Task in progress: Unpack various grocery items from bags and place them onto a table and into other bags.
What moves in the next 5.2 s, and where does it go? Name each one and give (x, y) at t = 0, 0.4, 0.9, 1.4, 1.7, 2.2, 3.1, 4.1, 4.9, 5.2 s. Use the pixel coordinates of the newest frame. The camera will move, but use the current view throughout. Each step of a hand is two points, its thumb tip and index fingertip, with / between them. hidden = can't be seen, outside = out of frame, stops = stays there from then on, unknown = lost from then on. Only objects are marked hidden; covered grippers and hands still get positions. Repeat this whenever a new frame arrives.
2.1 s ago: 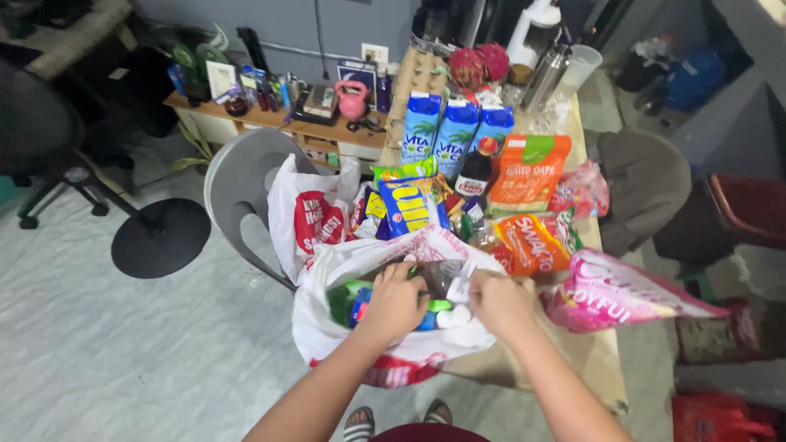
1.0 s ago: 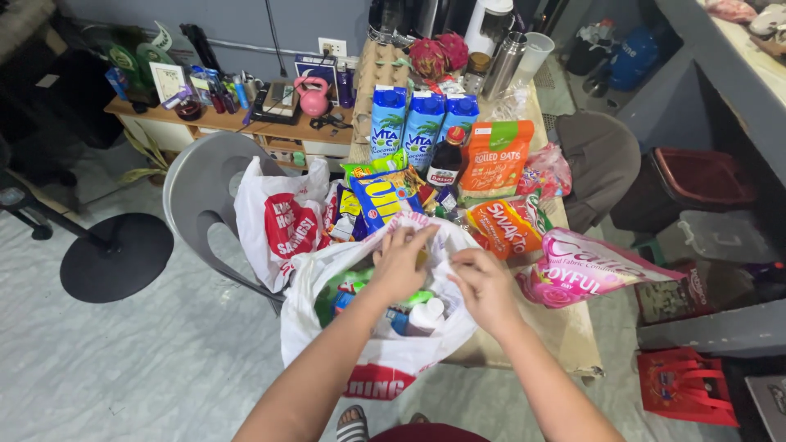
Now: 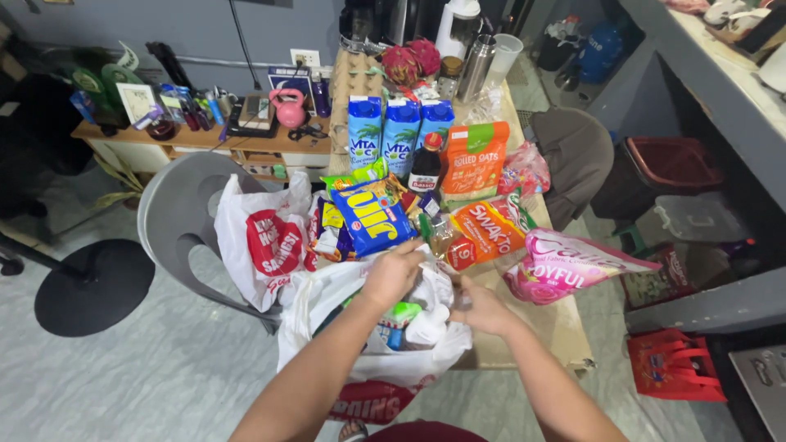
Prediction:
white plastic grocery bag with red logo: (375, 344) (371, 350) (368, 356) (368, 356) (368, 356) (368, 356) (368, 356) (347, 366) (373, 285) (375, 294)
white Surf detergent pouch: (436, 289) (449, 238) (467, 220) (463, 240) (492, 267) (513, 320) (515, 322) (496, 320) stops
left hand: (415, 266)/(424, 260) (436, 205)/(447, 193) (430, 261)/(388, 194) (445, 274)/(412, 209) (496, 308)/(505, 275) (491, 303)/(485, 294) (337, 245)/(338, 236) (294, 350)/(323, 354) (312, 250)/(302, 251) (376, 296)/(365, 261)
right hand: (446, 317)/(454, 281) (463, 257)/(467, 230) (463, 263)/(493, 224) (466, 287)/(493, 239) (512, 317)/(539, 266) (545, 354)/(556, 327) (480, 328)/(490, 292) (405, 309)/(385, 321) (457, 209)/(447, 203) (444, 238)/(458, 213)

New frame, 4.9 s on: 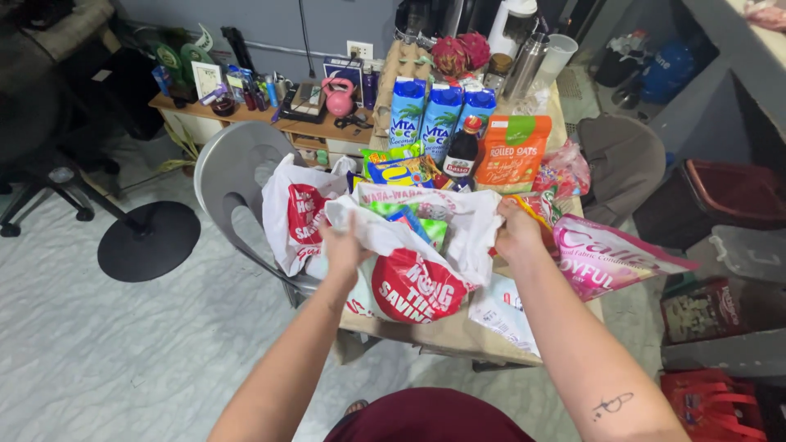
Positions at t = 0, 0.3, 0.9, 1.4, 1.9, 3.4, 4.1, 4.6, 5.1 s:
white plastic grocery bag with red logo: (411, 258) (415, 261) (425, 271) (418, 276) (414, 272) (446, 258) (446, 258) (446, 258) (429, 268)
green Smart pouch: hidden hidden hidden hidden hidden (575, 241) (549, 266) (552, 263) (529, 266)
clear bottle of purple mouthwash: hidden hidden hidden (438, 236) (434, 224) (642, 267) (588, 276) (582, 267) (573, 271)
left hand: (357, 222)/(346, 223) (412, 270)/(407, 234) (419, 269)/(408, 247) (421, 314)/(411, 281) (406, 245)/(415, 231) (573, 210)/(569, 197) (547, 246)/(554, 231) (544, 266)/(535, 225) (427, 332)/(429, 275)
right hand: (502, 203)/(493, 197) (485, 227)/(503, 206) (444, 269)/(451, 243) (443, 264)/(449, 227) (441, 238)/(444, 213) (655, 258)/(684, 244) (593, 270)/(610, 253) (587, 279)/(613, 255) (456, 301)/(448, 270)

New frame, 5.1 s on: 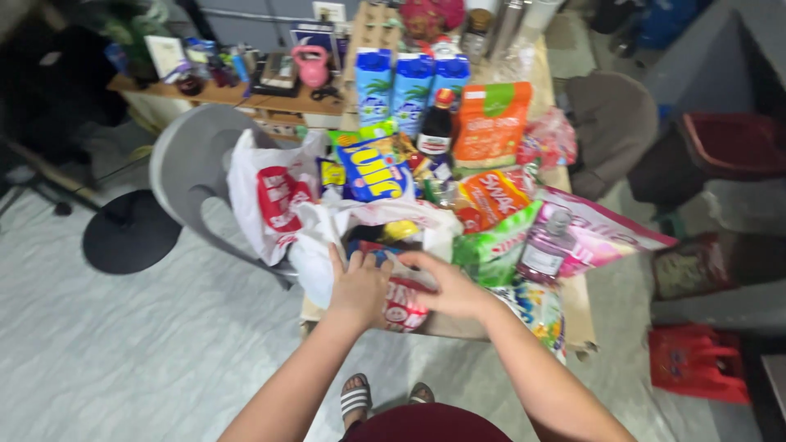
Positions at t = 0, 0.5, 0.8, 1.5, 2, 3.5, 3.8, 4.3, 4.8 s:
white plastic grocery bag with red logo: (375, 260) (352, 265) (349, 262) (358, 251) (361, 264) (367, 269) (365, 274) (370, 261) (370, 266)
purple bottle with orange cap: hidden hidden hidden (410, 261) (411, 260) (414, 251) (416, 250) (424, 244) (426, 249)
bunch of green Smart pouches and blue toothpaste box: (332, 254) (332, 254) (332, 254) (332, 254) (332, 254) (372, 254) (371, 263) (375, 251) (362, 254)
left hand: (385, 322)/(386, 263) (368, 309)/(369, 293) (363, 306)/(367, 285) (379, 286)/(383, 273) (368, 303)/(366, 286) (379, 302)/(376, 302) (379, 309)/(376, 307) (368, 265)/(371, 264) (359, 257)/(371, 246)
right hand: (413, 289)/(404, 257) (389, 301)/(398, 271) (402, 308)/(405, 273) (417, 311)/(412, 295) (419, 255)/(431, 248) (423, 253)/(434, 234) (425, 251)/(436, 233) (437, 243)/(449, 227) (436, 250)/(446, 232)

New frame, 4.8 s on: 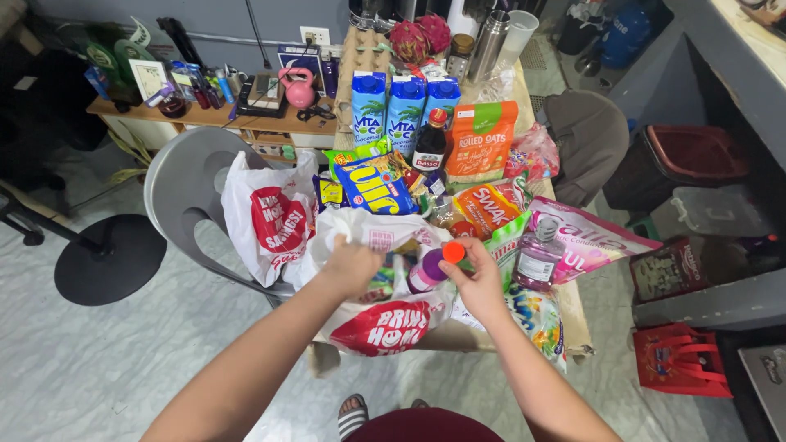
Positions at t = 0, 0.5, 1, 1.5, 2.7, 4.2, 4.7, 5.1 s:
white plastic grocery bag with red logo: (375, 285) (389, 288) (405, 253) stops
purple bottle with orange cap: (434, 266) (475, 229) (485, 241) (604, 275) (611, 305) (605, 316) stops
bunch of green Smart pouches and blue toothpaste box: (383, 276) (425, 219) (458, 134) (603, 201) (574, 292) (525, 273) (520, 271) (514, 273)
left hand: (363, 275)/(374, 264) (409, 231)/(409, 199) (434, 126)/(411, 93) (565, 173)/(545, 137) (573, 282)/(589, 251) (507, 277)/(470, 223) (494, 285)/(460, 236) (490, 291)/(452, 237)
right hand: (440, 266)/(450, 248) (480, 234)/(498, 215) (491, 242)/(509, 222) (629, 266)/(653, 247) (565, 307)/(589, 287) (513, 313)/(525, 303) (503, 307)/(516, 299) (508, 307)/(518, 304)

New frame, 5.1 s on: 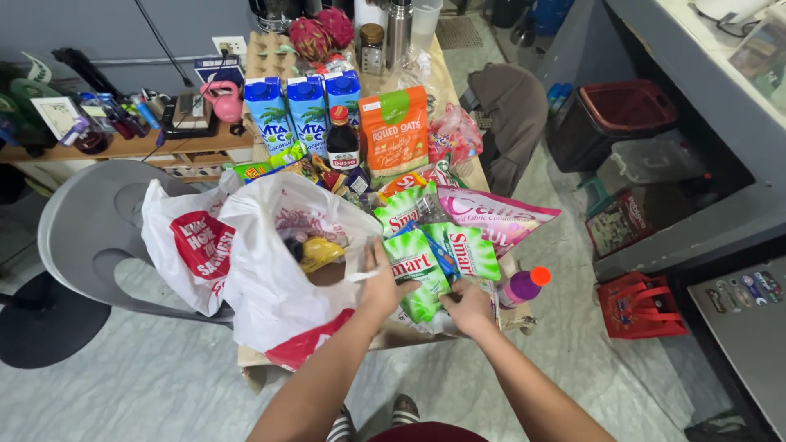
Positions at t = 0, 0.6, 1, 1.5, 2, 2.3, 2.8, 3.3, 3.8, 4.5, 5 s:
white plastic grocery bag with red logo: (298, 270) (290, 280) (257, 306) (211, 306) (185, 299) (165, 272) stops
small blue and red box: hidden hidden (271, 313) (278, 308) (286, 303) (285, 301) (274, 290) (249, 223) (265, 259) (348, 216) (352, 236)
dark bottle and yellow packet: (313, 253) (313, 253) (313, 253) (313, 253) (301, 280) (306, 276) (320, 260) (386, 257) (376, 253) (373, 274) (360, 287)
left hand: (418, 286)/(373, 238) (299, 282)/(293, 256) (290, 327)/(253, 291) (286, 329)/(288, 311) (294, 334)/(282, 292) (295, 323)/(288, 293) (293, 309)/(292, 287) (261, 236)/(253, 224) (284, 270)/(266, 250) (366, 241)/(347, 222) (357, 260)/(344, 245)
right hand: (441, 298)/(452, 293) (374, 276)/(372, 260) (339, 310)/(344, 309) (328, 274)/(326, 241) (306, 275)/(323, 270) (309, 273)/(320, 263) (328, 263)/(333, 262) (400, 248)/(406, 241) (383, 254)/(391, 243) (379, 296)/(378, 264) (372, 315)/(377, 266)

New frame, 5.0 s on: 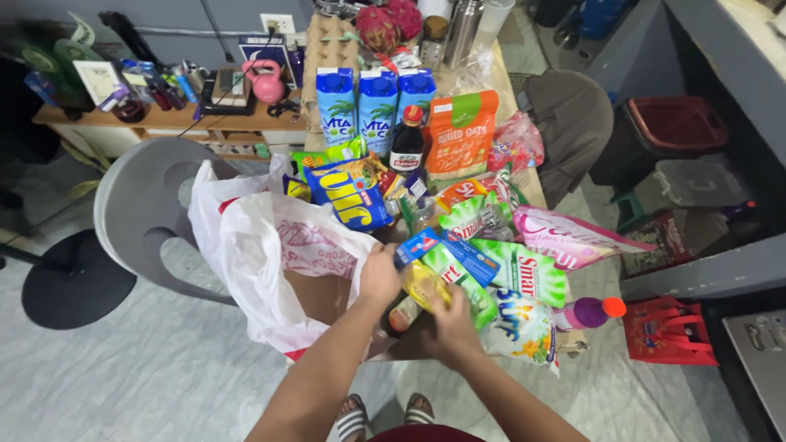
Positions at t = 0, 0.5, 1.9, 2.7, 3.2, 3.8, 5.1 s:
white plastic grocery bag with red logo: (301, 276) (301, 276) (285, 302) (250, 310) (171, 369) (212, 357) (223, 327)
small white bottle: hidden hidden (375, 292) (367, 277) (365, 298) (426, 233) (381, 260)
left hand: (408, 267)/(395, 250) (409, 271)/(394, 261) (395, 331)/(387, 291) (379, 298)/(356, 286) (348, 327)/(348, 296) (393, 325)/(348, 263) (392, 289)/(376, 252)
right hand: (424, 327)/(434, 278) (411, 330)/(412, 301) (416, 313)/(432, 279) (394, 311)/(393, 297) (394, 298)/(390, 268) (428, 230)/(440, 209) (380, 269)/(380, 245)

